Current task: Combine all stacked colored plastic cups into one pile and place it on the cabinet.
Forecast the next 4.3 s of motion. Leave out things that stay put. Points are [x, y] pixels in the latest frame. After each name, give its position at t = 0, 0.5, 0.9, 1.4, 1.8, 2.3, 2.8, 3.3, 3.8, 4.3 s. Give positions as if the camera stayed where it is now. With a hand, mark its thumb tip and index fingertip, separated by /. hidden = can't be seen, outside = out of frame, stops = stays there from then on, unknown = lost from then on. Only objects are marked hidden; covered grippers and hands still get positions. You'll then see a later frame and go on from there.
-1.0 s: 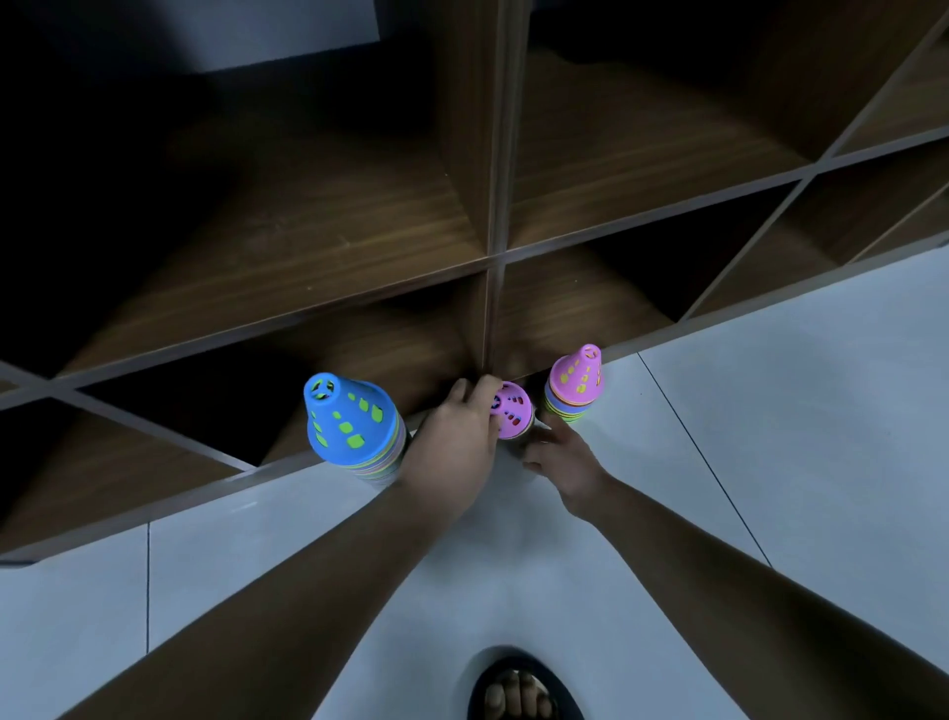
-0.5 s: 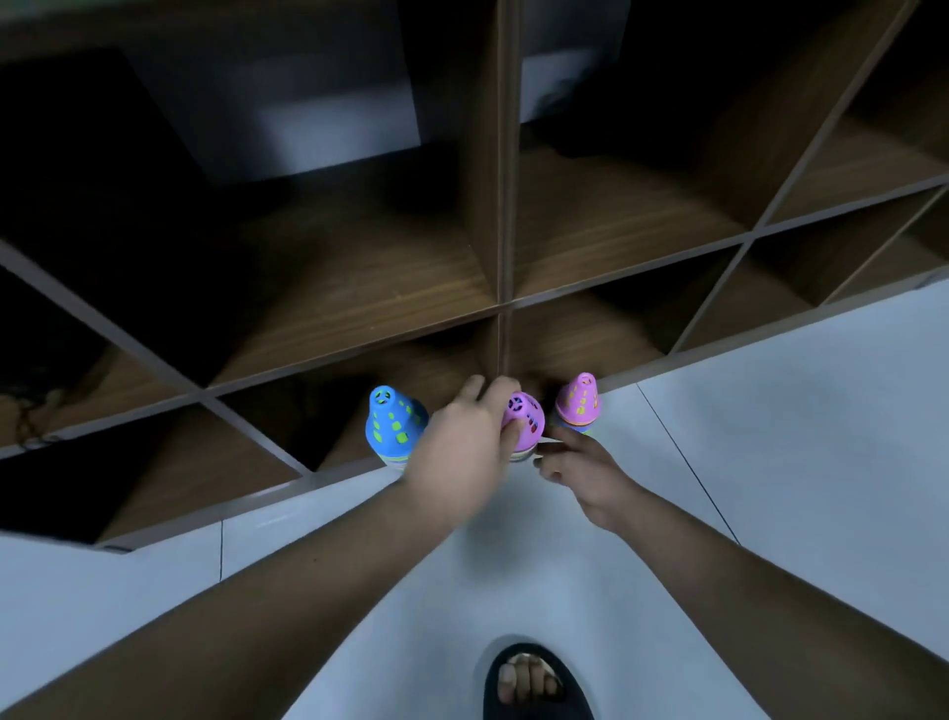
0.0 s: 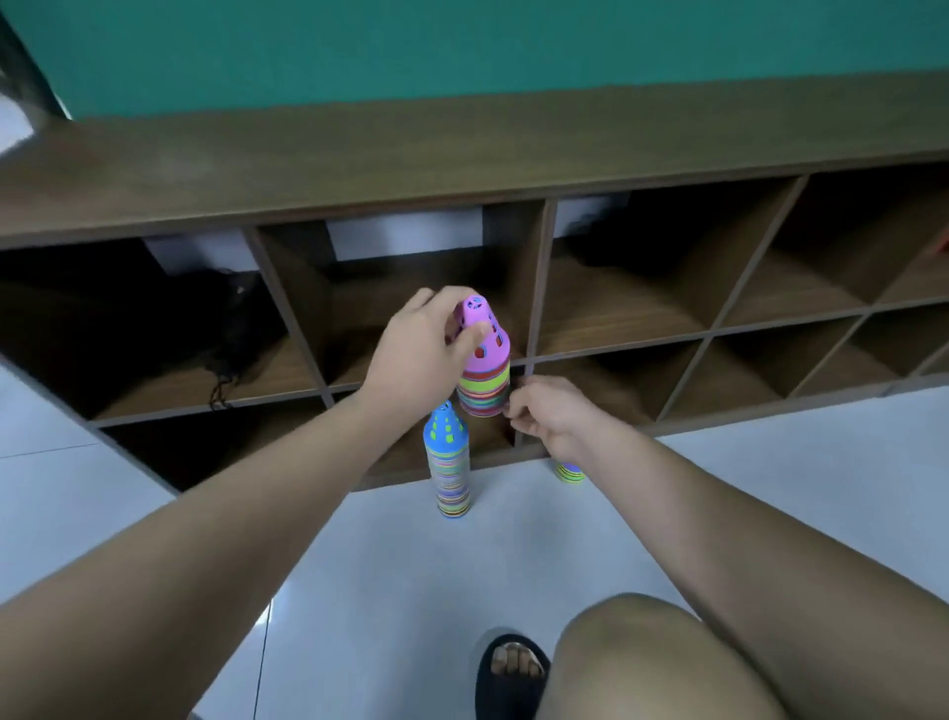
tall stack of colored plastic cups: [449, 465] [449, 465] [449, 465] [449, 465] [449, 465] [449, 465] [449, 465] [449, 465] [449, 465] [442, 439]
short cup stack with purple top: [482, 361] [443, 373] [434, 403] hidden hidden hidden hidden hidden hidden hidden
short cup stack with pink top: [571, 471] [571, 471] [571, 471] [571, 471] [571, 471] [584, 453] [559, 464] [541, 409] [421, 290] [419, 357]
left hand: [478, 324]/[474, 300] [433, 336]/[421, 310] [423, 382]/[415, 356] [535, 405]/[537, 393] [566, 454]/[573, 434] [563, 450]/[581, 431] [539, 471]/[545, 454] [525, 418]/[537, 384] [422, 262]/[401, 219] [415, 319]/[405, 270]
right hand: [511, 415]/[502, 395] [482, 432]/[465, 413] [488, 453]/[484, 448] [550, 493]/[542, 488] [580, 508]/[574, 501] [593, 502]/[591, 494] [579, 498]/[576, 486] [567, 449]/[555, 433] [458, 351]/[444, 341] [468, 400]/[461, 400]

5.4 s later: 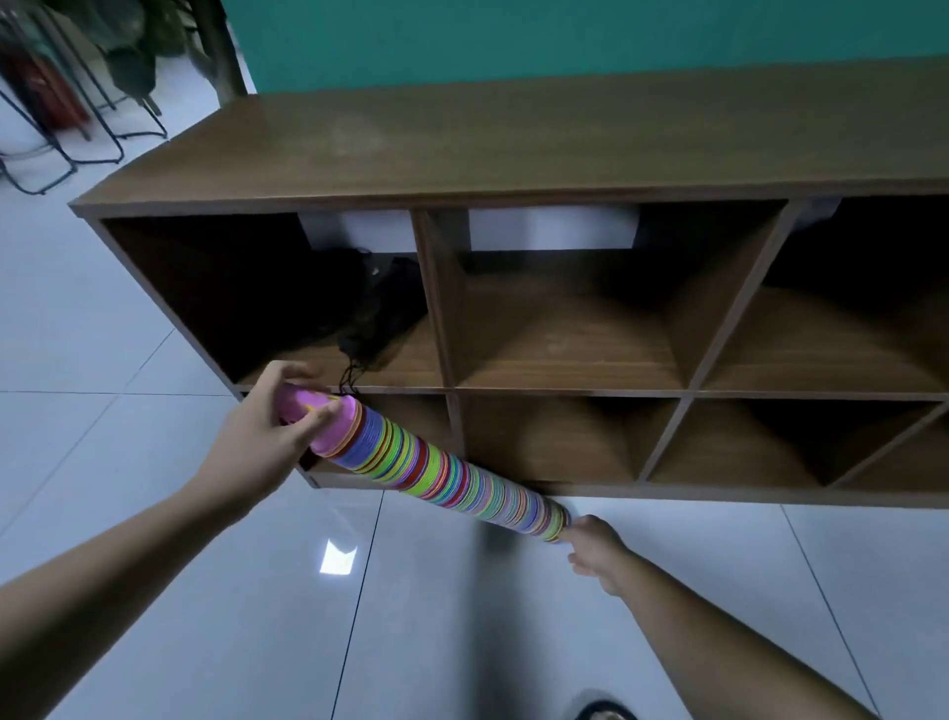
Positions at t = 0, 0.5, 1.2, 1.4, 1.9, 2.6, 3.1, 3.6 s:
tall stack of colored plastic cups: [437, 475] [416, 488] [420, 426] [433, 362] [511, 176] [551, 142] [547, 95] [547, 98]
left hand: [340, 403]/[317, 379] [300, 414]/[279, 389] [201, 322]/[231, 333] [144, 248]/[179, 251] outside/[75, 14] [296, 57]/[258, 93] [391, 77]/[335, 68] [400, 63]/[345, 48]
right hand: [559, 542]/[567, 543] [541, 507]/[542, 509] [581, 477]/[590, 466] [638, 418]/[652, 404] [915, 148]/[942, 114] [797, 84]/[862, 59] [719, 53]/[781, 48] [691, 55]/[745, 47]

